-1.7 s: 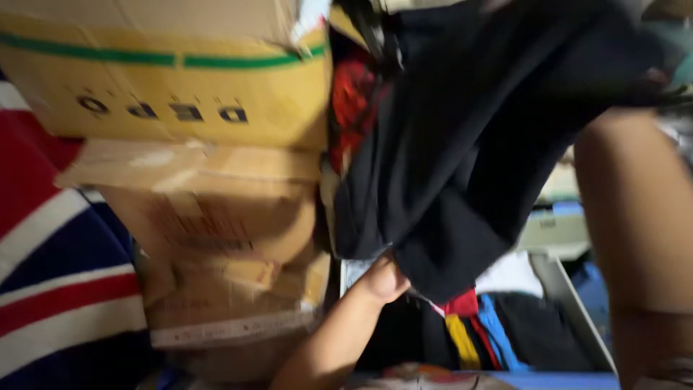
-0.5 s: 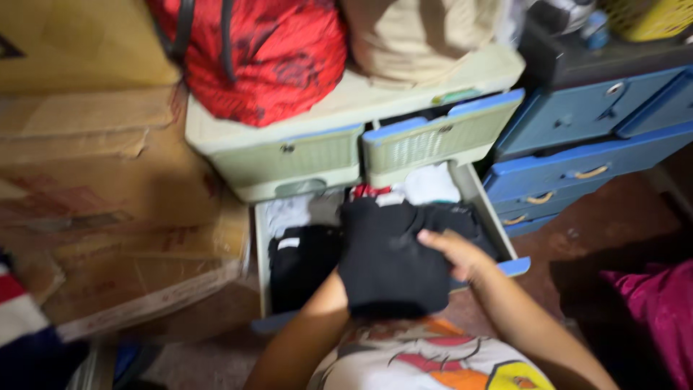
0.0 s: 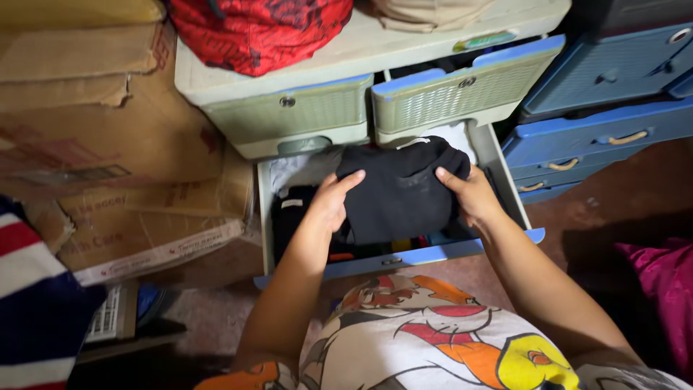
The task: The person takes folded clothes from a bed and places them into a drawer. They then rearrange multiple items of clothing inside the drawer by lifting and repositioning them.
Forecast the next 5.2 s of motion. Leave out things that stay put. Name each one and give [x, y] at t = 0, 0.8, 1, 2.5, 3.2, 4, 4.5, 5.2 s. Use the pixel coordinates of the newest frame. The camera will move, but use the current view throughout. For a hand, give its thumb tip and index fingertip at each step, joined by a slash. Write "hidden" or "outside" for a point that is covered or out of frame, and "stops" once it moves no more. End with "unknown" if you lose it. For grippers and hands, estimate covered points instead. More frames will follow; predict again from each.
plain black folded shirt: [401, 193] [375, 207] [366, 208] [265, 196] [261, 229] stops
left hand: [348, 168]/[368, 168] [362, 207]/[362, 202] [374, 214]/[378, 211] [288, 230]/[274, 168] [316, 219]/[316, 156] [272, 166]/[258, 112] unknown
right hand: [439, 172]/[435, 163] [422, 200]/[429, 210] [409, 201]/[388, 216] [317, 225]/[302, 167] [336, 226]/[314, 193] unknown

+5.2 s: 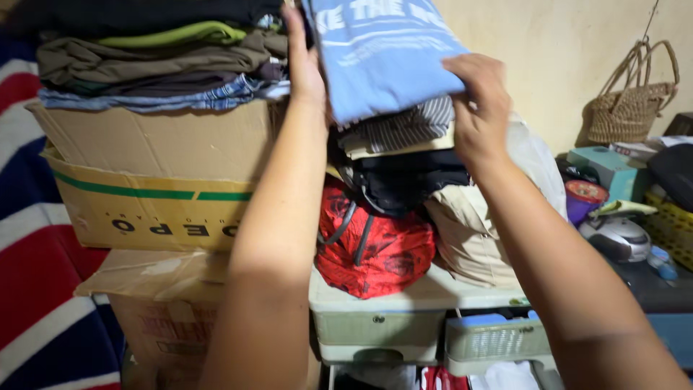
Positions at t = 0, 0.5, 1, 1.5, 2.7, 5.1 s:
light blue T-shirt with white lettering: [384, 54] [418, 274] [523, 351] outside outside hidden
left hand: [289, 17]/[346, 5] [379, 192]/[385, 167] [448, 357]/[452, 346] outside outside outside
right hand: [449, 93]/[442, 69] [518, 244]/[453, 223] [579, 349]/[571, 334] outside outside/[465, 389] [363, 6]/outside

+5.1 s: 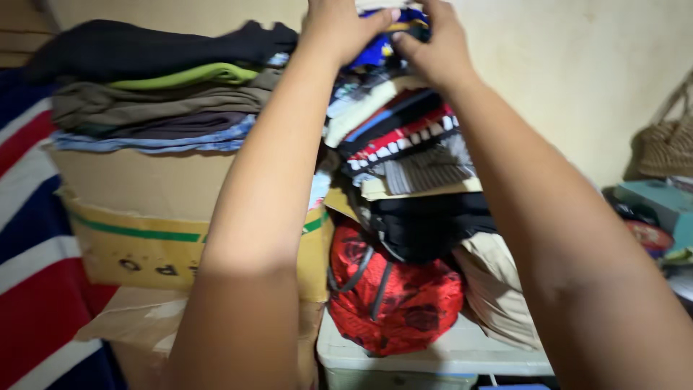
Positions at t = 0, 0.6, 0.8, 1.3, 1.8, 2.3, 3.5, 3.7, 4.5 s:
cream folded garment with pale green band: [374, 4] [329, 3] [313, 3] [454, 33] outside outside outside outside outside
royal blue garment: [379, 41] [360, 8] [350, 13] [538, 36] outside outside outside outside outside
left hand: [388, 13]/outside outside [331, 14]/outside [423, 71]/[447, 13] outside outside outside outside outside
right hand: [397, 44]/[407, 10] [389, 59]/[404, 46] [374, 46]/[373, 46] [508, 34]/[466, 25] outside/[523, 351] outside outside outside outside

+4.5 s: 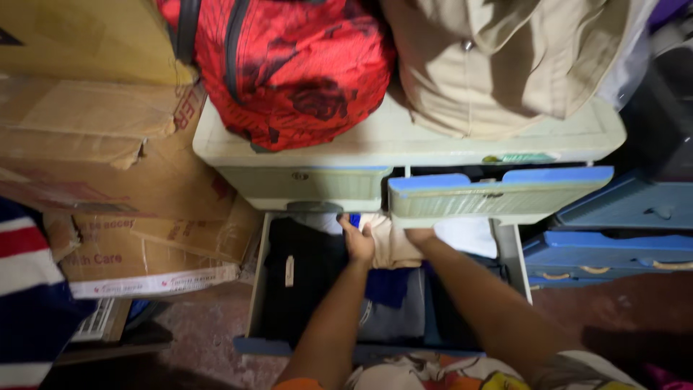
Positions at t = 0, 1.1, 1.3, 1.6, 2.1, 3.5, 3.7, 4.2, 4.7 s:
cream folded garment with pale green band: [392, 243] [393, 230] [399, 235] [400, 233] [410, 234] outside outside outside outside
royal blue garment: [388, 284] [390, 273] [387, 277] [394, 266] stops
left hand: [369, 225]/[346, 214] [386, 263]/[373, 215] [386, 259]/[371, 209] [384, 255]/[368, 205] [394, 237]/[382, 234] [460, 334]/[461, 296] outside/[538, 383] outside outside
right hand: [397, 209]/[403, 196] [401, 260]/[414, 219] [398, 299]/[392, 250] [407, 310]/[399, 266] [419, 276]/[418, 253] outside outside outside outside

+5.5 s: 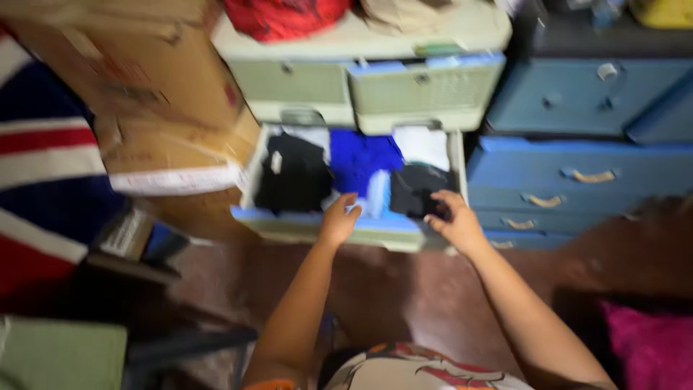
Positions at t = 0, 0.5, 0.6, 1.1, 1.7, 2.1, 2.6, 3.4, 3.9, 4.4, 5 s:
black T-shirt with yellow and red print: hidden hidden hidden hidden hidden hidden hidden outside [437, 100] [383, 181] [387, 189]
dark T-shirt with orange print: hidden hidden hidden hidden outside hidden hidden outside [340, 146] [356, 198] [308, 148]
left hand: [361, 204]/[356, 191] [299, 203]/[284, 175] [301, 201]/[287, 172] [282, 128]/[269, 105] unknown
right hand: [426, 218]/[433, 194] [360, 202]/[385, 162] [354, 204]/[380, 162] [310, 138]/[302, 107] outside outside outside [452, 115]/[455, 122] [441, 172]/[450, 176] [441, 193]/[453, 186] [450, 199]/[472, 177]

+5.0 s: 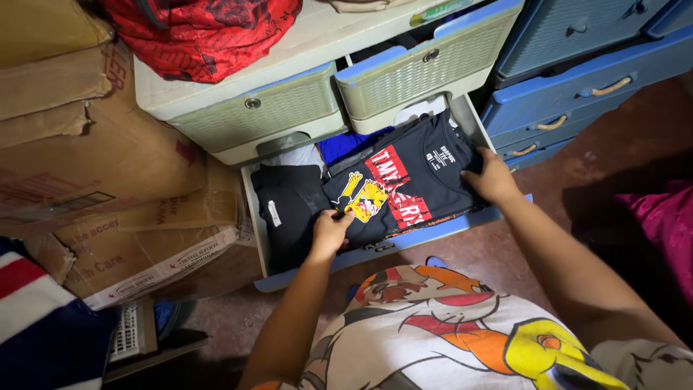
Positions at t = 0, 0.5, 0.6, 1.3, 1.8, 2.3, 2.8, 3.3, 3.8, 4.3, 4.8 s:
black T-shirt with yellow and red print: [401, 184] [414, 174] [415, 190] [402, 192] [438, 201] [587, 322] outside outside hidden hidden hidden
dark T-shirt with orange print: [417, 226] [417, 226] [417, 226] [417, 226] [417, 226] [417, 226] [417, 226] [417, 226] [417, 226] [417, 226] [378, 195]
left hand: [351, 214]/[338, 211] [383, 192]/[402, 177] [345, 197]/[392, 191] [383, 211]/[368, 171] [469, 229]/[492, 180] [594, 287]/[583, 266] outside [689, 267]/[660, 246] [503, 238]/[488, 225] [355, 223]/[341, 220] [349, 214]/[327, 212]
right hand: [465, 175]/[480, 146] [477, 166]/[441, 165] [476, 158]/[453, 156] [439, 215]/[463, 197] [433, 255]/[461, 201] [607, 311]/[606, 307] outside outside [560, 191]/[550, 184] [446, 210]/[437, 204] [421, 207]/[422, 206]

